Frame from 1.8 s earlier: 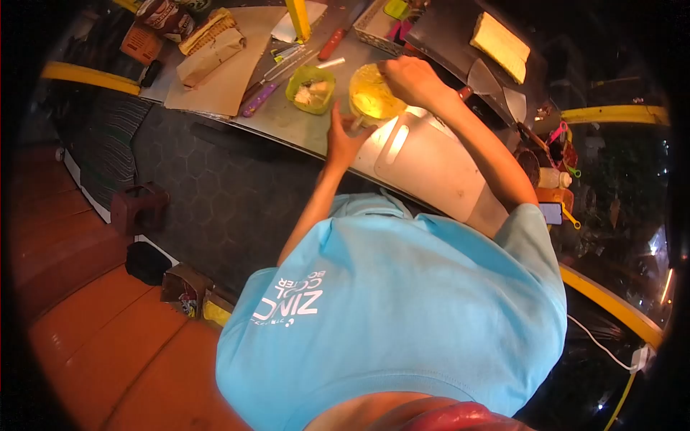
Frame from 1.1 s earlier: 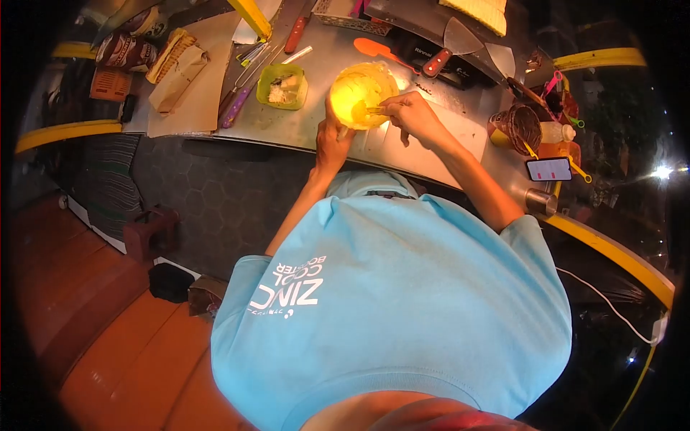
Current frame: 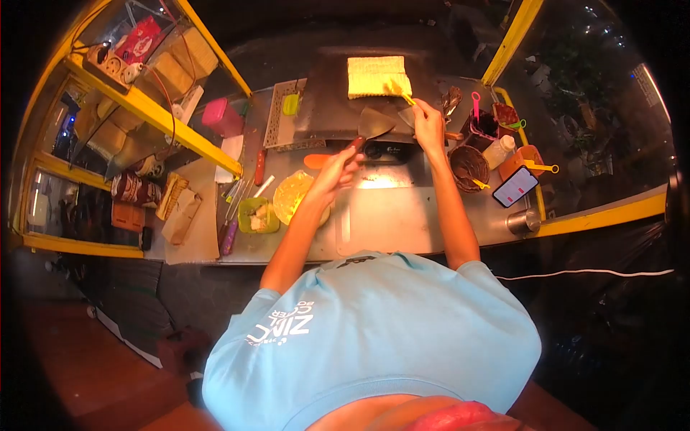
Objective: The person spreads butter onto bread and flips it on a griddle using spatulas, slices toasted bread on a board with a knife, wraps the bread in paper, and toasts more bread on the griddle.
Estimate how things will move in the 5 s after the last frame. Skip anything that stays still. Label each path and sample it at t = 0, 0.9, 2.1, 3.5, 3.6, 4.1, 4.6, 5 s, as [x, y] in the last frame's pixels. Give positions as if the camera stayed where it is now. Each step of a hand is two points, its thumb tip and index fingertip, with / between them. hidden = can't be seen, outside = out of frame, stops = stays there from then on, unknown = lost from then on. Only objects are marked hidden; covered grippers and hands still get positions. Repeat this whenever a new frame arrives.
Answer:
clear plastic butter jug: [294, 197] [294, 197] [294, 197] [294, 197] [294, 197] [294, 197] [292, 211] [293, 201]
small yellow butter spatula: [402, 95] [370, 100] [363, 102] [385, 93] [401, 87] [366, 98] stops
metal scraper with red-brown handle: [369, 137] [336, 95] [341, 98] [334, 101] [331, 108] [352, 125] stops
left hand: [351, 150]/[360, 155] [329, 111]/[324, 123] [339, 110]/[335, 126] [331, 118]/[327, 129] [328, 129]/[328, 141] [357, 183]/[354, 175] [311, 228]/[280, 221] [315, 228]/[283, 221]
right hand: [416, 105]/[415, 101] [385, 103]/[384, 107] [375, 103]/[373, 109] [391, 91]/[389, 93] [411, 85]/[409, 86] [382, 107]/[381, 101] [292, 207]/[296, 204] [310, 198]/[314, 198]

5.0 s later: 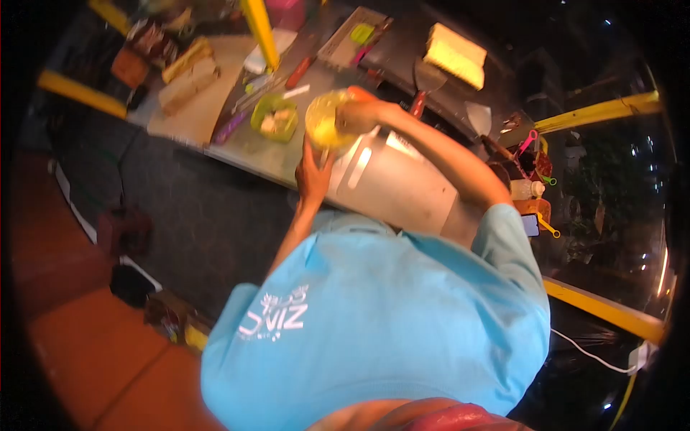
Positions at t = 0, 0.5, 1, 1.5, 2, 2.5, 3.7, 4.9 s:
clear plastic butter jug: [332, 121] [338, 119] [338, 119] [338, 119] [338, 119] [338, 119] [332, 121] [349, 110]
small yellow butter spatula: [458, 72] [459, 71] [492, 53] [469, 55] [484, 52] [446, 43] hidden [462, 57]
metal scraper with red-brown handle: [425, 85] [425, 85] [423, 77] [422, 65] [416, 67] [415, 65] [417, 86] [417, 86]
left hand: [335, 159]/[306, 135] [401, 157]/[403, 150] [423, 96]/[419, 109] [424, 88]/[414, 94] [424, 99]/[413, 106] [417, 87]/[413, 102] [340, 152]/[317, 143] [374, 173]/[374, 164]
right hand: [344, 126]/[347, 128] [487, 89]/[478, 85] [489, 62]/[487, 62] [481, 58]/[478, 57] [499, 59]/[496, 59] [466, 46]/[463, 44] [334, 111]/[340, 113] [483, 66]/[476, 64]

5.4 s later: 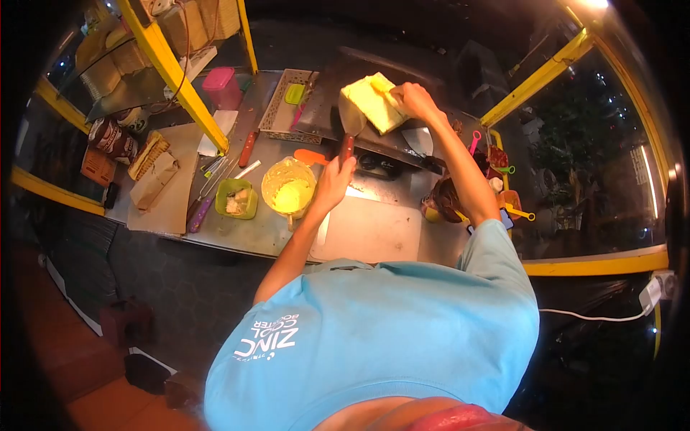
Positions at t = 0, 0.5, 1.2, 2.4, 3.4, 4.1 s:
small yellow butter spatula: [386, 89] [378, 82] [385, 92] [374, 95] [352, 98] [383, 76]
metal scraper with red-brown handle: [350, 126] [364, 132] [335, 112] [332, 119] [335, 119] [338, 119]
left hand: [352, 158]/[351, 170] [355, 159]/[353, 169] [330, 135]/[326, 145] [324, 140]/[325, 156] [329, 140]/[330, 154] [333, 145]/[331, 156]
right hand: [398, 99]/[396, 96] [397, 83]/[392, 85] [393, 89]/[389, 91] [387, 99]/[385, 98] [373, 98]/[369, 96] [397, 77]/[393, 76]

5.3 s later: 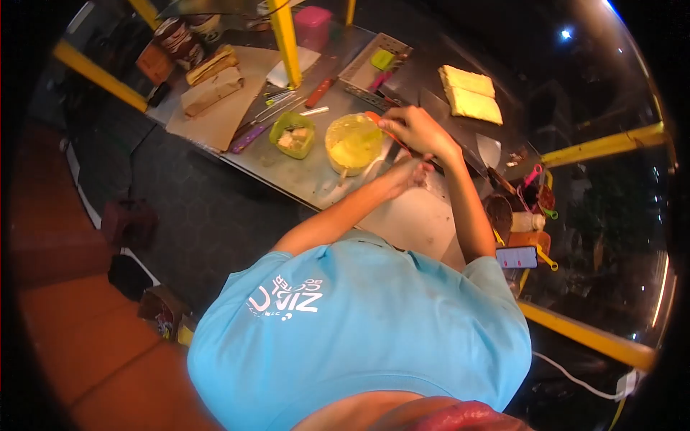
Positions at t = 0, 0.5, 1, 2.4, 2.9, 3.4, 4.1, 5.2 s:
brown paper-wrapped bread parcel: [212, 93] [212, 93] [225, 83] [215, 101] stops
left hand: [426, 151]/[431, 159] [247, 109]/[251, 116] [222, 96]/[223, 77] unknown
right hand: [385, 124]/[389, 123] [329, 169]/[338, 184] [204, 148]/[208, 145] unknown

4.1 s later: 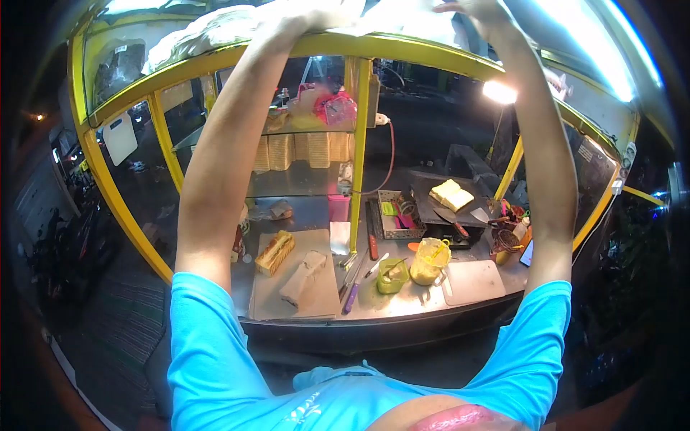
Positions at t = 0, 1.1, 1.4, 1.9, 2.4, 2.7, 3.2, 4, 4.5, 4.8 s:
brown paper-wrapped bread parcel: [303, 278] [303, 278] [303, 278] [303, 278] [303, 278] [297, 287] [361, 309] [391, 266] hidden hidden
white plastic bag: [394, 18] [417, 194] [399, 264] [387, 319] [295, 311] [254, 306] [293, 285] [378, 243] [367, 212] [369, 213]
left hand: [356, 17]/[337, 15] [450, 238]/[449, 206] [397, 295]/[397, 287] [389, 330]/[388, 331] [277, 292]/[277, 278] [231, 287]/[229, 275] [281, 262]/[275, 238] [354, 264]/[361, 247] [340, 246]/[335, 243] [328, 259]/[334, 253]
right hand: outside [538, 220]/[561, 229] [410, 298]/[408, 285] [412, 295]/[415, 292] [305, 273]/[293, 262] [315, 276]/[294, 269] [380, 314]/[358, 313] [397, 245]/[385, 244] [367, 218]/[371, 216] [360, 231]/[345, 236]

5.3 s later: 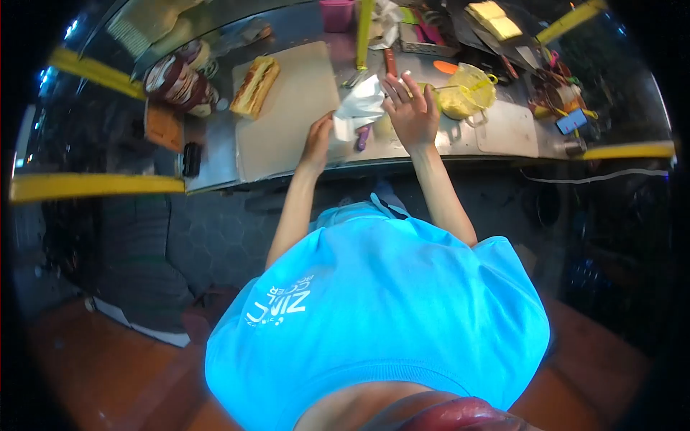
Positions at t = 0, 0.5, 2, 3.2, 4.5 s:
metal scraper with red-brown handle: [496, 52] [496, 52] [496, 52] [520, 49] outside
metal scraper with dark handle: [528, 57] [528, 57] [528, 57] [537, 61] [551, 52]
flat folded white sheet: [359, 107] [334, 66] [326, 78] stops
left hand: [332, 120]/[346, 113] [315, 66]/[311, 63] [404, 200]/[405, 200] [527, 61]/[526, 69] [482, 10]/[471, 16]
right hand: [433, 88]/[406, 74] [481, 159]/[476, 157] [562, 137]/[571, 129] [554, 66]/[547, 66] [555, 60]/[553, 56]

